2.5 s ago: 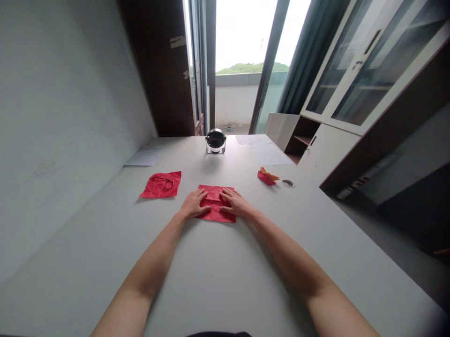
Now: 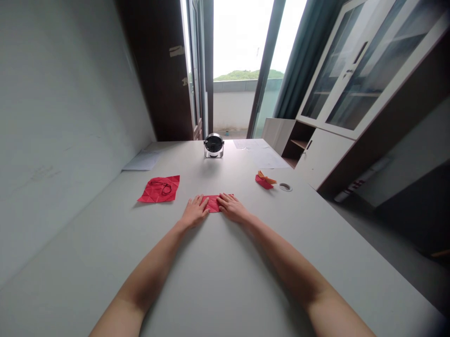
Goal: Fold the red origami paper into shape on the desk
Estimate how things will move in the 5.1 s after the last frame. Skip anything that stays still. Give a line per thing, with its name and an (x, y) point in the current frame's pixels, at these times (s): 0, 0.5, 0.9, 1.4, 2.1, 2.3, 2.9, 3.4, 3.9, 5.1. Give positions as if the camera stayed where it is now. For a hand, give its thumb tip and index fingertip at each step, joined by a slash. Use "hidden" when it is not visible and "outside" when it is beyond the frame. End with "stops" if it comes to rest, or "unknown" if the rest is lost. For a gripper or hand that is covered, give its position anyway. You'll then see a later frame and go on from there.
left hand: (209, 210)/(209, 199) (202, 204)/(201, 197) (212, 212)/(216, 206) (210, 213)/(216, 207) (210, 209)/(215, 205) (209, 210)/(214, 202) (210, 212)/(217, 205) (213, 212)/(216, 207) (215, 214)/(215, 203) (209, 211)/(212, 201)
right hand: (220, 208)/(216, 199) (226, 203)/(225, 195) (227, 202)/(228, 193) (231, 197)/(228, 187) (223, 204)/(220, 205) (222, 204)/(220, 207) (225, 202)/(224, 200) (225, 202)/(220, 202) (224, 204)/(220, 205) (221, 208)/(214, 204)

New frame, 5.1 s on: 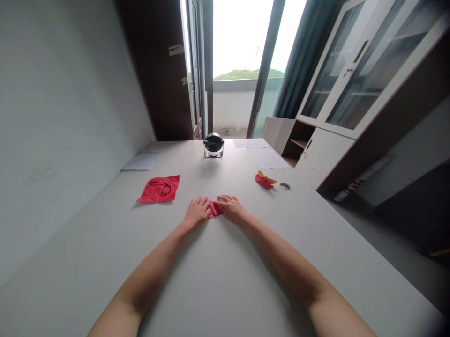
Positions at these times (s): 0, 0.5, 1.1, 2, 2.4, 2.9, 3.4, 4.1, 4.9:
left hand: (209, 210)/(212, 201) (205, 207)/(208, 199) (203, 206)/(205, 198) stops
right hand: (221, 208)/(214, 204) (222, 206)/(216, 205) (222, 205)/(218, 206) (224, 205)/(222, 207) stops

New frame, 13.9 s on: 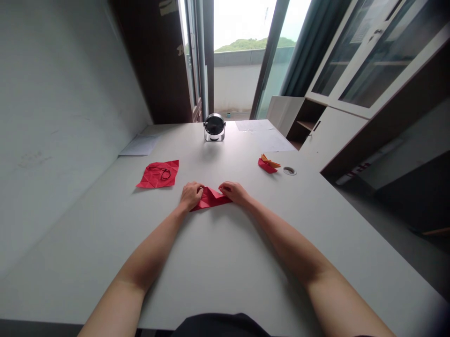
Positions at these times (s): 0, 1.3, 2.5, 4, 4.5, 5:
red origami paper: (210, 198) (210, 199) (207, 194) (211, 191) (212, 186) (215, 188)
left hand: (202, 189)/(205, 189) (202, 189)/(205, 189) (198, 186)/(201, 186) (201, 182)/(201, 183) (200, 181)/(200, 180) (210, 186)/(213, 187)
right hand: (222, 190)/(220, 192) (222, 190)/(220, 192) (221, 190)/(221, 192) (222, 185)/(222, 188) stops

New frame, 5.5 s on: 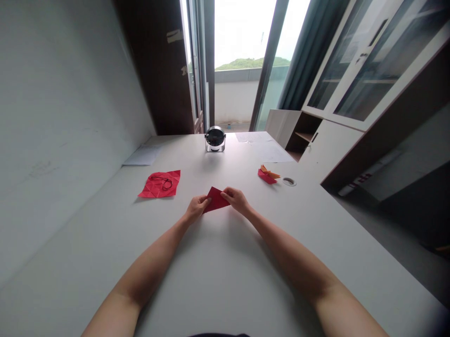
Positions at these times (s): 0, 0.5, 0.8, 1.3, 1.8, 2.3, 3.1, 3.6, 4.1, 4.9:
left hand: (212, 198)/(215, 200) (205, 193)/(206, 198) (203, 192)/(204, 194) (204, 192)/(204, 194) (206, 194)/(207, 195) stops

